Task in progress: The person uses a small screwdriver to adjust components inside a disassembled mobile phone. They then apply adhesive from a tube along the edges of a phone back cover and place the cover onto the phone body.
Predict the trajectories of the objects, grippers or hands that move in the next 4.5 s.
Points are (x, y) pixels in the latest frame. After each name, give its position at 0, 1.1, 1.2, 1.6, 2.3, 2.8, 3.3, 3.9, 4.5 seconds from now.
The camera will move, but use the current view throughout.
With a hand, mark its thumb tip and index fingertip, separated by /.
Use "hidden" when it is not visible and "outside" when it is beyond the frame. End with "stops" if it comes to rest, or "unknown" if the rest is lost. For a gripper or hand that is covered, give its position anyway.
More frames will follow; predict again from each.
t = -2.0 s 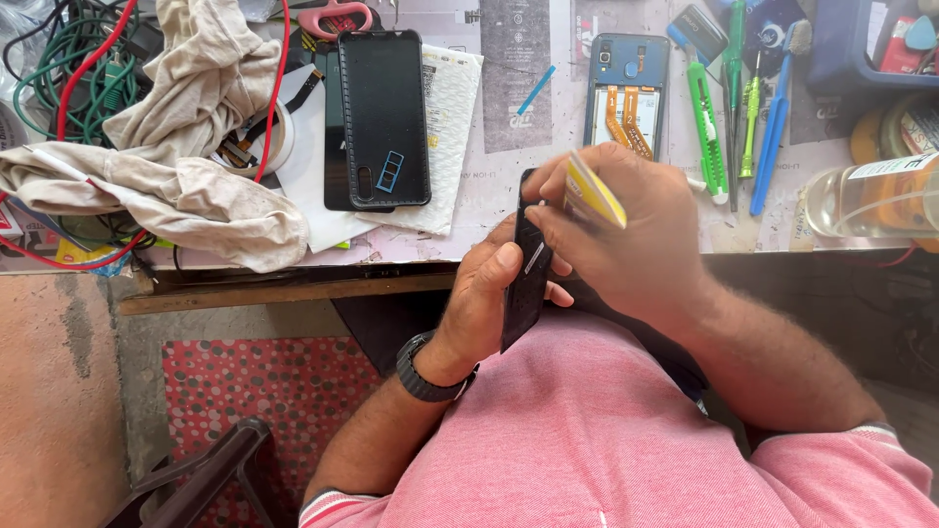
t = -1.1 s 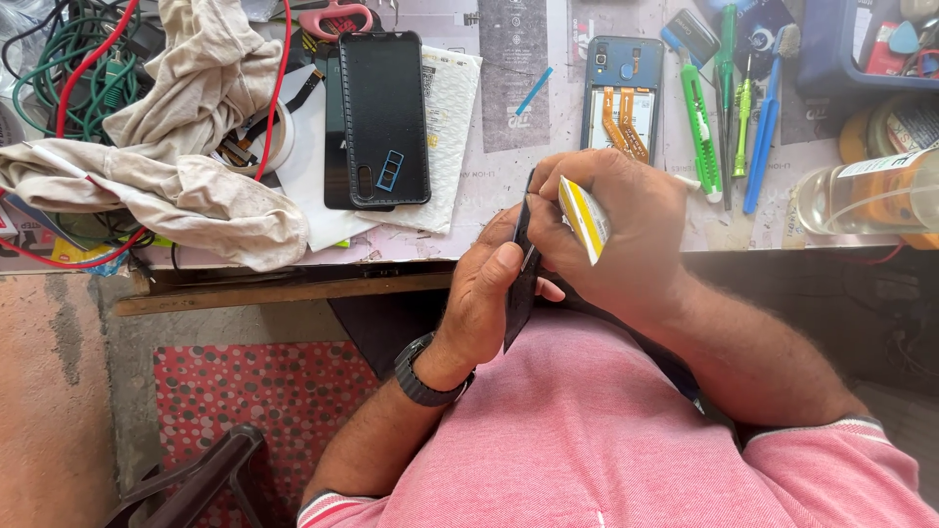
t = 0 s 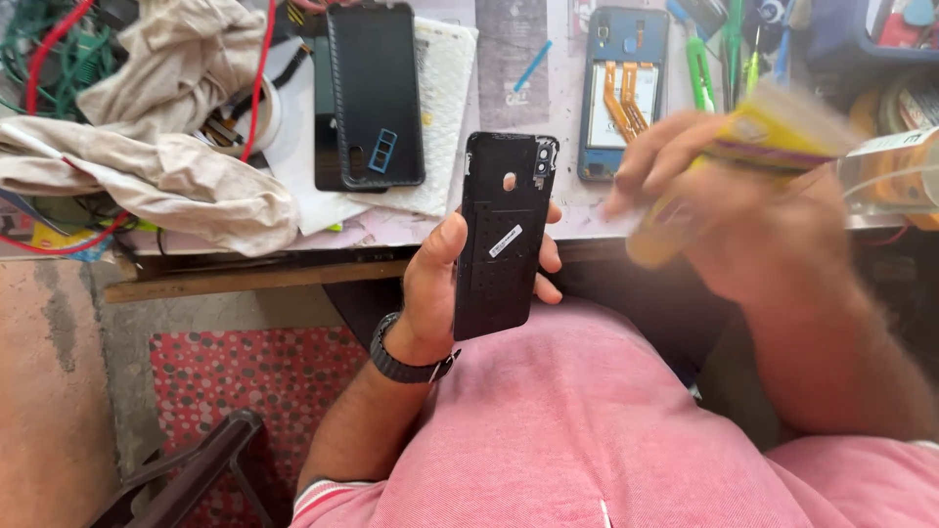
phone back cover (blue outside, black inside): (503, 235) (525, 238) (525, 238) (528, 236) (526, 235) (524, 227) (520, 213) (524, 213) (527, 211)
yellow adhesive tube: (741, 161) (664, 142) (675, 132) (674, 131) (669, 122) (671, 146) (622, 276) (598, 273) (601, 254)
left hand: (443, 212)/(521, 173) (474, 197)/(561, 200) (476, 197)/(557, 192) (480, 195)/(558, 188) (477, 198)/(557, 188) (476, 184)/(563, 193) (474, 177)/(551, 187) stops
right hand: (688, 192)/(664, 185) (641, 136)/(676, 109) (644, 130)/(681, 98) (646, 121)/(681, 100) (646, 112)/(679, 89) (653, 138)/(676, 127) (590, 271)/(606, 243) (536, 271)/(545, 273) (548, 261)/(572, 245)

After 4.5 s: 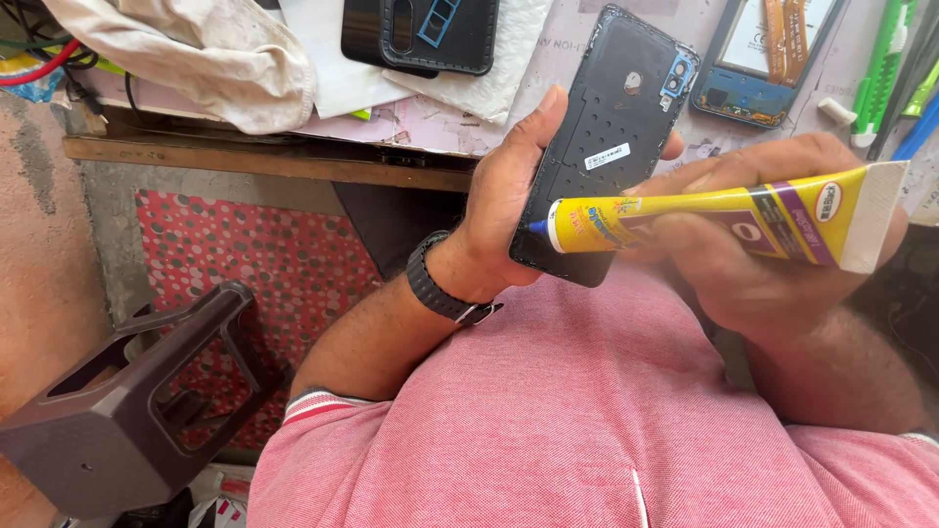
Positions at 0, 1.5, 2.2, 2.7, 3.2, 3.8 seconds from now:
phone back cover (blue outside, black inside): (605, 145) (603, 146) (599, 148) (599, 135) (589, 171) (594, 130)
yellow adhesive tube: (716, 220) (732, 188) (730, 192) (745, 151) (756, 121) (739, 147)
left hand: (551, 94)/(646, 113) (544, 96)/(635, 120) (539, 96)/(634, 112) (534, 97)/(638, 135) (534, 96)/(643, 148) (531, 93)/(639, 127)
right hand: (637, 216)/(679, 202) (679, 172)/(726, 140) (671, 177)/(702, 161) (698, 138)/(728, 116) (714, 112)/(761, 80) (694, 134)/(703, 124)

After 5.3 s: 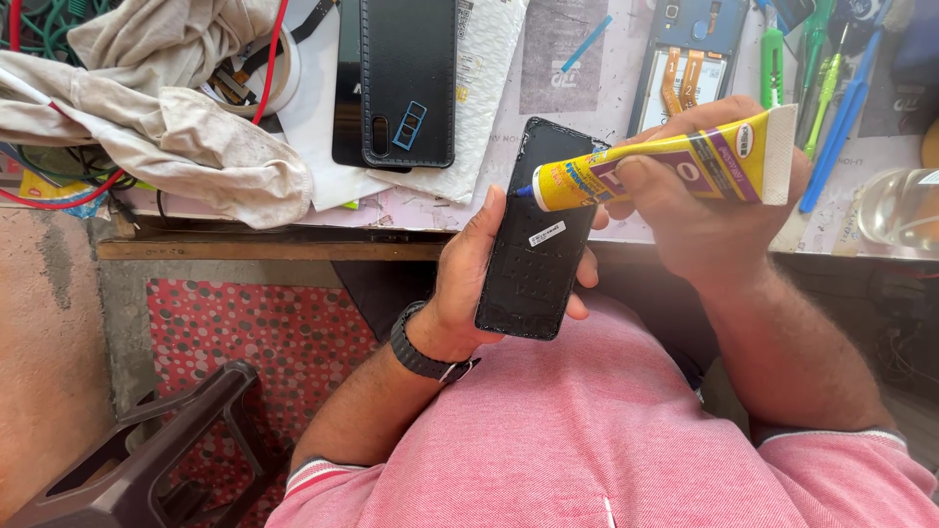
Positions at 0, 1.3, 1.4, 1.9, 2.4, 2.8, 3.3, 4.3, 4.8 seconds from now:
phone back cover (blue outside, black inside): (541, 229) (539, 231) (539, 231) (540, 238) (525, 189) (530, 195) (509, 205) (491, 193) (493, 169)
yellow adhesive tube: (660, 166) (674, 142) (678, 140) (734, 102) (779, 157) (737, 262) (654, 329) (686, 286) (738, 251)
left hand: (484, 185)/(586, 204) (487, 188)/(583, 198) (488, 190)/(581, 196) (485, 190)/(579, 184) (463, 154)/(554, 154) (472, 167)/(562, 163) (458, 218)/(543, 165) (450, 228)/(520, 143) (460, 188)/(523, 130)
right hand: (632, 154)/(661, 137) (653, 129)/(686, 117) (656, 124)/(687, 115) (734, 84)/(760, 63) (829, 187)/(799, 178) (746, 276)/(753, 258) (611, 321)/(658, 297) (651, 275)/(694, 260) (720, 241)/(760, 237)

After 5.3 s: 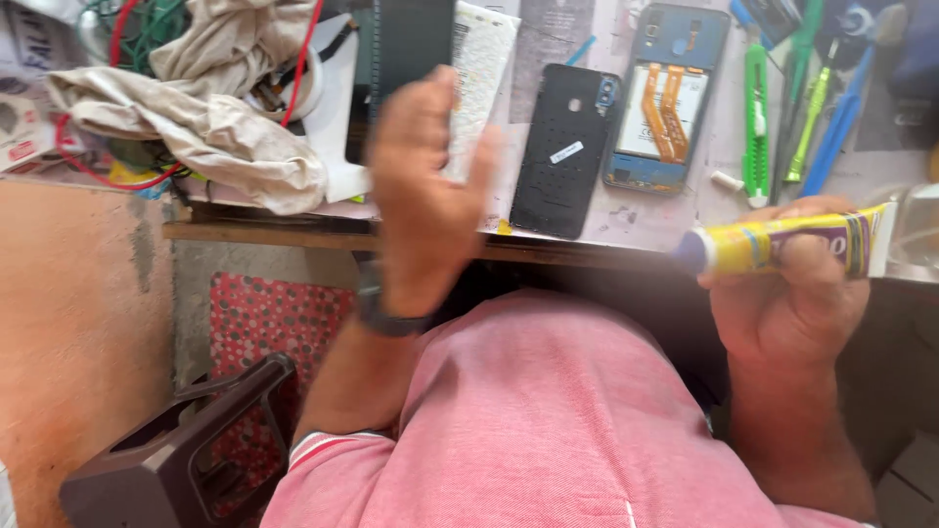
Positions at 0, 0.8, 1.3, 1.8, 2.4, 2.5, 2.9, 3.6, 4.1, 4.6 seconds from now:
yellow adhesive tube: (789, 243) (844, 326) (853, 321) (753, 264) (750, 265) (773, 270) (812, 294) (789, 289) (756, 212) hidden
small white tube cap: (728, 182) (728, 182) (715, 220) (698, 272) (679, 266) (673, 265) (677, 267) (680, 256) hidden hidden
left hand: (478, 128)/(441, 77) (719, 161)/(727, 152) (741, 204)/(740, 199) (726, 279)/(719, 274) (705, 274)/(705, 269) (699, 272)/(699, 268) (694, 267)/(691, 271) (703, 256)/(662, 257) (677, 231)/(680, 215) (597, 221)/(557, 165)
right hand: (815, 253)/(791, 235) (845, 348)/(848, 309) (858, 338)/(843, 299) (780, 264)/(741, 248) (777, 268)/(743, 248) (794, 277)/(761, 253) (792, 302)/(786, 270) (760, 293)/(741, 267) (762, 194)/(757, 177) (699, 144)/(793, 84)

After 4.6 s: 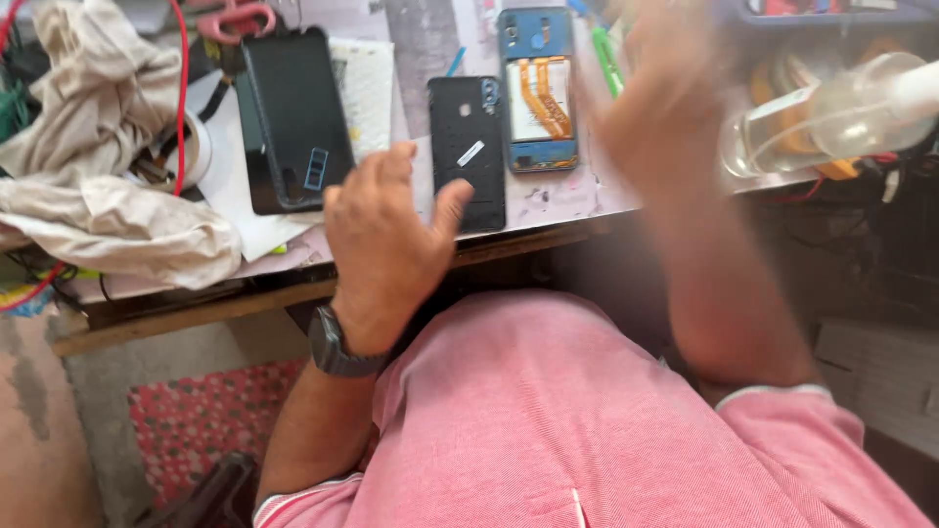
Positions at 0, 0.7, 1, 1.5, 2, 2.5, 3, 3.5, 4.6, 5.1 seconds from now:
phone back cover (blue outside, black inside): (468, 151) (469, 207) (463, 236) (494, 230) (587, 53) (536, 46) (534, 56) (538, 64) (555, 93) (555, 93)
left hand: (470, 187)/(414, 144) (479, 251)/(461, 214) (486, 273)/(435, 259) (511, 330)/(441, 264) (468, 179)/(442, 131) (466, 159)/(440, 118) (500, 163)/(476, 111) (537, 171)/(515, 107) (583, 207)/(567, 182) (538, 299)/(519, 314)
right hand: (526, 89)/(578, 15) (525, 315)/(522, 272) (533, 275)/(482, 267) (529, 267)/(475, 243) (544, 144)/(620, 58) (499, 129)/(579, 43) (506, 115)/(563, 49) (545, 68)/(575, 30) (583, 163)/(545, 196) (583, 242)/(538, 276)

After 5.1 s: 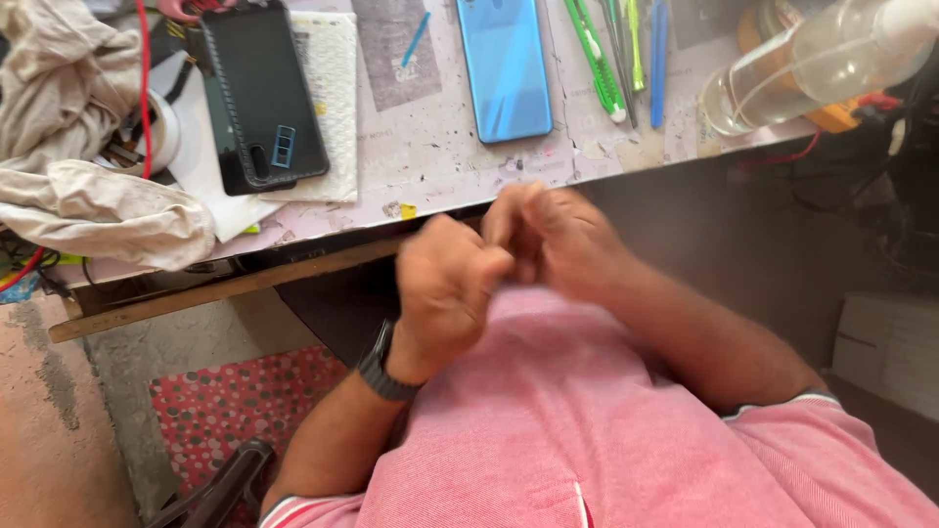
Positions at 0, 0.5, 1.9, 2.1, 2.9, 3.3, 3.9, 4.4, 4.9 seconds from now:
phone back cover (blue outside, black inside): (505, 62) (496, 74) (488, 115) (485, 129) (443, 100) (445, 75) hidden hidden hidden
blue mobile phone body: (505, 65) (500, 75) (497, 117) (495, 129) (449, 100) (448, 75) (413, 101) (441, 133) (417, 144)
left hand: (500, 252)/(483, 271) (508, 185)/(500, 145) (478, 113)/(480, 98) (479, 125)/(479, 112) (408, 82)/(421, 75) (434, 102)/(432, 78) (410, 95)/(396, 62) (428, 118)/(442, 93) (398, 138)/(427, 100)
right hand: (538, 189)/(503, 235) (507, 18)/outside (478, 24)/(486, 38) (468, 31)/(481, 52) (489, 121)/(483, 122) (502, 146)/(493, 131) (501, 159)/(501, 102) (525, 118)/(499, 133) (450, 224)/(483, 114)

